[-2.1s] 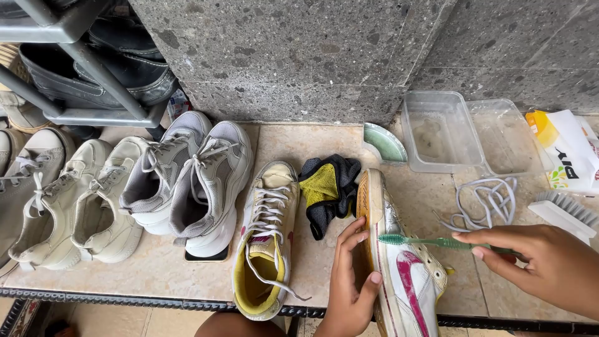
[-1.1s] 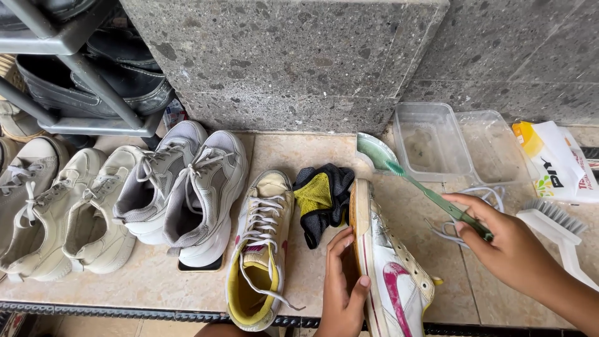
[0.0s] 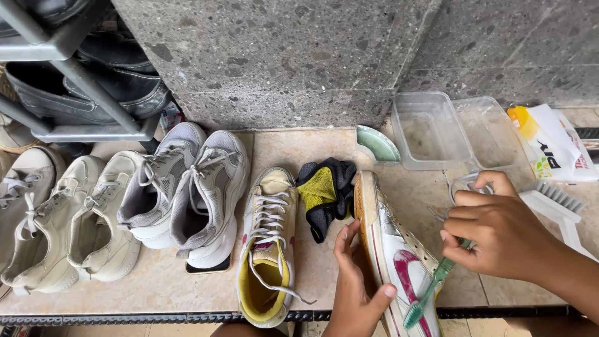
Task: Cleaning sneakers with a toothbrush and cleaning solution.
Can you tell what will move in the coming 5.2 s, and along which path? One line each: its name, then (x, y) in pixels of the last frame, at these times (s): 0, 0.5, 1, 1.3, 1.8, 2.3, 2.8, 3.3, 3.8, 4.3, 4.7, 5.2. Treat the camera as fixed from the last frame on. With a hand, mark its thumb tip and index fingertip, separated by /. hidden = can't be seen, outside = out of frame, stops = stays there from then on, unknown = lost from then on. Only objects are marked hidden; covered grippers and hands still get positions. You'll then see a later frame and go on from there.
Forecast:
green toothbrush: (447, 264) (471, 286) (454, 267) (456, 268) (457, 256) (461, 261) (462, 269) (458, 266) (460, 274) (489, 278) (488, 261) (498, 253)
unlaced white sneaker with pink swoosh: (397, 258) (412, 258) (411, 257) (411, 255) (411, 254) (411, 253) (412, 253) (410, 255) (408, 256) (408, 254) (408, 258) (413, 254)
left hand: (393, 282)/(352, 222) (404, 284)/(360, 224) (395, 288)/(360, 230) (395, 289)/(356, 232) (394, 288)/(360, 233) (395, 286)/(359, 232) (396, 285)/(361, 232) (389, 278)/(362, 231) (376, 269)/(361, 228) (357, 251)/(362, 222) (363, 259)/(359, 226) (368, 255)/(356, 224)
right hand: (445, 228)/(467, 244) (465, 251)/(488, 265) (465, 231)/(477, 249) (464, 233)/(479, 252) (465, 223)/(485, 245) (459, 232)/(472, 245) (456, 241)/(477, 254) (453, 241)/(471, 249) (451, 254)/(459, 258) (486, 249)/(514, 267) (496, 236)/(500, 240) (510, 228)/(530, 243)

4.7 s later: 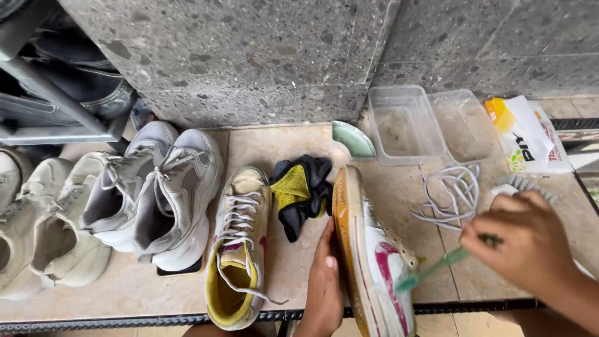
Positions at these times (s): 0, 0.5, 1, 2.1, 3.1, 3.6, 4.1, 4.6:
green toothbrush: (457, 255) (465, 248) (409, 151) (395, 125) (484, 207) (465, 246) (466, 264) (463, 263)
left hand: (328, 257)/(330, 222) (333, 253)/(328, 220) (341, 256)/(331, 222) (333, 252)/(329, 220) (337, 256)/(312, 218) (335, 255)/(313, 218) (331, 258)/(312, 220) (330, 259)/(314, 221)
right hand: (466, 230)/(469, 234) (477, 222)/(495, 237) (427, 172)/(415, 155) (416, 169)/(408, 142) (524, 216)/(512, 201) (500, 220)/(484, 227) (496, 241)/(492, 243) (492, 241)/(483, 240)

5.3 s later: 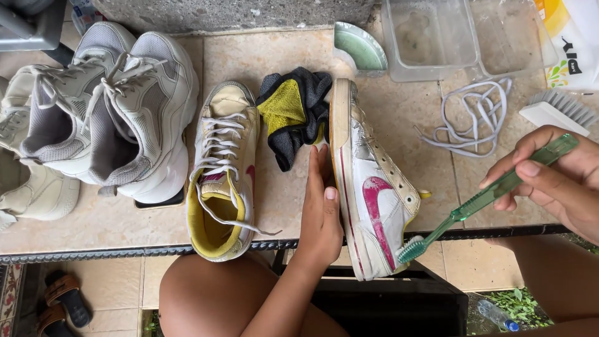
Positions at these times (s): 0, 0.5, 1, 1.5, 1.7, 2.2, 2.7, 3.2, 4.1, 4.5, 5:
green toothbrush: (487, 198) (492, 191) (494, 195) (507, 183) (475, 201) (483, 182) (478, 196) (491, 188) (501, 160) (501, 160) (494, 176)
left hand: (331, 190)/(311, 149) (328, 189)/(312, 149) (328, 190)/(314, 147) (329, 190)/(313, 147) (329, 190)/(313, 148) (332, 190)/(315, 148) (329, 189)/(313, 149) (324, 190)/(312, 148) (325, 196)/(312, 149) (359, 197)/(316, 149) (371, 204)/(319, 148)
right hand: (524, 169)/(516, 168) (536, 158)/(531, 156) (542, 156)/(531, 158) (557, 147)/(552, 151) (517, 176)/(504, 181) (532, 161)/(527, 157) (520, 171)/(510, 172) (534, 166)/(535, 160) (549, 139)/(556, 133) (549, 139)/(556, 137) (538, 154)/(539, 152)

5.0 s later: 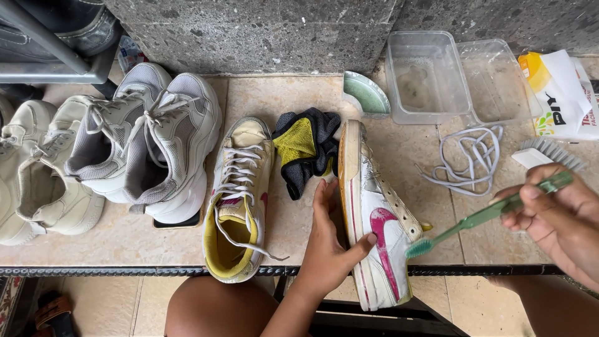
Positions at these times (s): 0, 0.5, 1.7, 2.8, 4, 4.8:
green toothbrush: (490, 213) (485, 217) (447, 163) (447, 227) (442, 226) (439, 216)
unlaced white sneaker with pink swoosh: (377, 216) (377, 215) (375, 216) (378, 215) (375, 213) (378, 198)
left hand: (373, 233)/(327, 179) (373, 233)/(326, 179) (364, 225)/(322, 181) (359, 231)/(340, 184) (352, 224)/(335, 182) (351, 211)/(338, 174)
right hand: (528, 195)/(529, 193) (523, 197)/(523, 194) (486, 152)/(490, 152) (479, 224)/(489, 219) (473, 230)/(469, 220) (468, 220)/(462, 209)

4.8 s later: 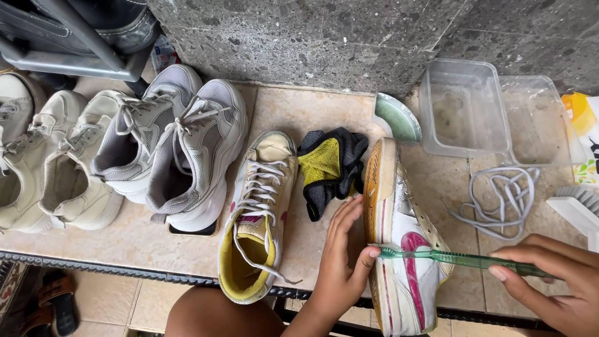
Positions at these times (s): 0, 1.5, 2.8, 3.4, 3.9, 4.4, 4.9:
green toothbrush: (464, 260) (484, 277) (468, 251) (496, 300) (490, 300) (486, 299) (478, 305)
unlaced white sneaker with pink swoosh: (404, 238) (409, 243) (416, 254) (420, 256) (418, 252) stops
left hand: (374, 248)/(362, 204) (401, 257)/(364, 193) (403, 246)/(379, 204) (395, 258)/(386, 217) (395, 261)/(387, 224) (391, 263)/(387, 225) (385, 267)/(383, 228)
right hand: (497, 270)/(490, 257) (519, 284)/(493, 272) (495, 269)/(472, 245) (519, 312)/(494, 292) (513, 308)/(486, 294) (508, 306)/(482, 292) (496, 314)/(470, 305)

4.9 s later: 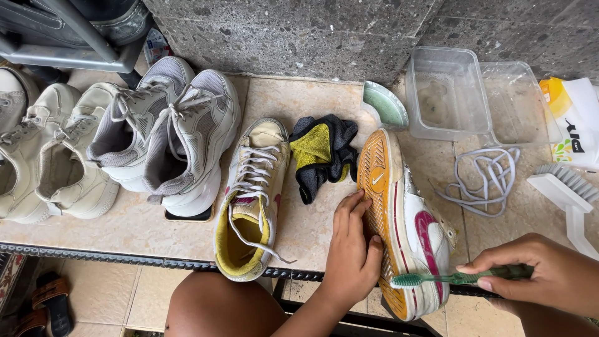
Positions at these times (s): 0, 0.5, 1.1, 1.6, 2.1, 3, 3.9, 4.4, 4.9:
green toothbrush: (465, 277) (477, 255) (492, 289) (482, 285) (482, 295) (493, 264) (479, 227) (487, 233) (488, 239)
left hand: (375, 239)/(372, 204) (359, 228)/(369, 213) (372, 229)/(360, 206) (372, 228)/(361, 207) (372, 228)/(361, 206) (374, 239)/(360, 207) stops
right hand: (482, 284)/(457, 278) (493, 265)/(468, 244) (522, 298)/(494, 281) (514, 290)/(478, 272) (513, 301)/(479, 285) (547, 278)/(516, 255) (511, 236)/(491, 224) (521, 242)/(493, 243) (519, 250)/(497, 247)

